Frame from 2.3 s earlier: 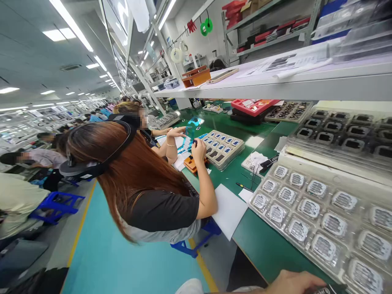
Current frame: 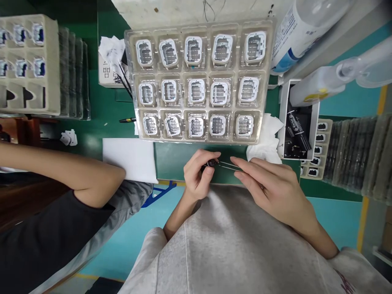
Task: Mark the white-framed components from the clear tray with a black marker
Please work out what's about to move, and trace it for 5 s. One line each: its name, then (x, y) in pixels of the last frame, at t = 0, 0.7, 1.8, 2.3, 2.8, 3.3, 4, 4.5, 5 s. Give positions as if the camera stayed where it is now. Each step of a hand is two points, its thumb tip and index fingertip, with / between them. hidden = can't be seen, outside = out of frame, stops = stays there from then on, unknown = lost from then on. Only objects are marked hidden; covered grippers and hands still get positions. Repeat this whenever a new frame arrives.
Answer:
black marker: (209, 164) (211, 167) (211, 169) (210, 169) (210, 168) (209, 169) (208, 171) stops
metal tweezers: (233, 167) (235, 170) (235, 172) (235, 172) (234, 173) (233, 174) stops
left hand: (213, 169)/(220, 155) (215, 171)/(224, 159) (220, 170)/(219, 161) (219, 167)/(218, 161) (219, 164)/(216, 162) (218, 163)/(213, 164) (216, 171)/(209, 169) (216, 169)/(209, 169) (216, 172)/(211, 169)
right hand: (237, 173)/(230, 160) (241, 175)/(231, 168) (241, 179)/(231, 172) (241, 180)/(233, 173) (239, 181)/(233, 172) (240, 180)/(232, 178) (235, 183)/(228, 174) (236, 182)/(230, 182) (237, 183)/(229, 178)

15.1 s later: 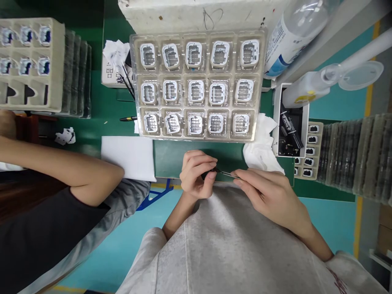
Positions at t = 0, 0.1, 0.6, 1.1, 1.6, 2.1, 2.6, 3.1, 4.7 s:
black marker: (209, 171) (209, 172) (209, 172) (208, 171) (208, 171) (207, 168) (209, 164) (209, 163) (284, 180)
metal tweezers: (232, 175) (232, 175) (232, 176) (231, 175) (232, 175) (283, 154) (289, 127) (279, 126) (282, 121)
left hand: (214, 172)/(216, 167) (214, 172)/(216, 167) (212, 172)/(216, 166) (211, 172)/(216, 165) (211, 173)/(217, 165) (210, 170)/(213, 164) (209, 168)/(211, 162) (210, 166)/(212, 160) (210, 131)/(209, 121)
right hand: (237, 181)/(228, 177) (237, 181)/(228, 176) (236, 181)/(227, 175) (236, 182)/(227, 176) (236, 181)/(227, 178) (277, 157)/(279, 146) (283, 125)/(281, 122) (279, 128)/(278, 122) (266, 172)/(272, 159)

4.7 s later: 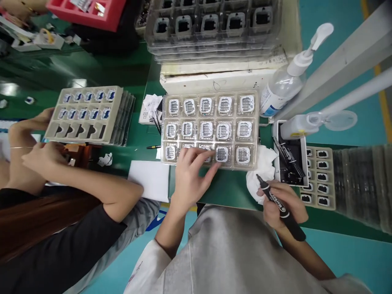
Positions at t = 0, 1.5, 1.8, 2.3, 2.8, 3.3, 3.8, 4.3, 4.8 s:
black marker: (281, 209) (272, 206) (258, 209) (254, 206) stops
white-framed component: (222, 154) (222, 180) (226, 179) stops
left hand: (216, 161)/(214, 154) (230, 190)/(221, 172) (232, 187)/(225, 173) (232, 180)/(228, 177) (229, 181)/(228, 178) (229, 181)/(228, 179) stops
right hand: (265, 200)/(269, 188) (256, 196)/(263, 187) (238, 194)/(243, 189) (234, 188)/(235, 189) (233, 186)/(233, 188) stops

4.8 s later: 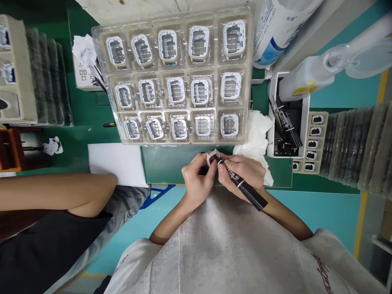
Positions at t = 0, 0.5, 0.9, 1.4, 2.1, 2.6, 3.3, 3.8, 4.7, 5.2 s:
left hand: (216, 160)/(217, 158) (216, 160)/(217, 160) (217, 160)/(217, 161) (217, 159)/(217, 161) (219, 159)/(216, 156) (218, 159)/(216, 155) (224, 161)/(218, 156) (225, 163)/(216, 157) (220, 161)/(217, 158) (220, 161)/(217, 158)
right hand: (220, 163)/(219, 168) (221, 162)/(220, 169) (220, 163)/(221, 169) (221, 162)/(222, 168) (221, 161)/(222, 168) (221, 161)/(222, 167) (223, 164)/(224, 171) (223, 170)/(223, 176) (219, 162)/(219, 166) (220, 162)/(220, 166)

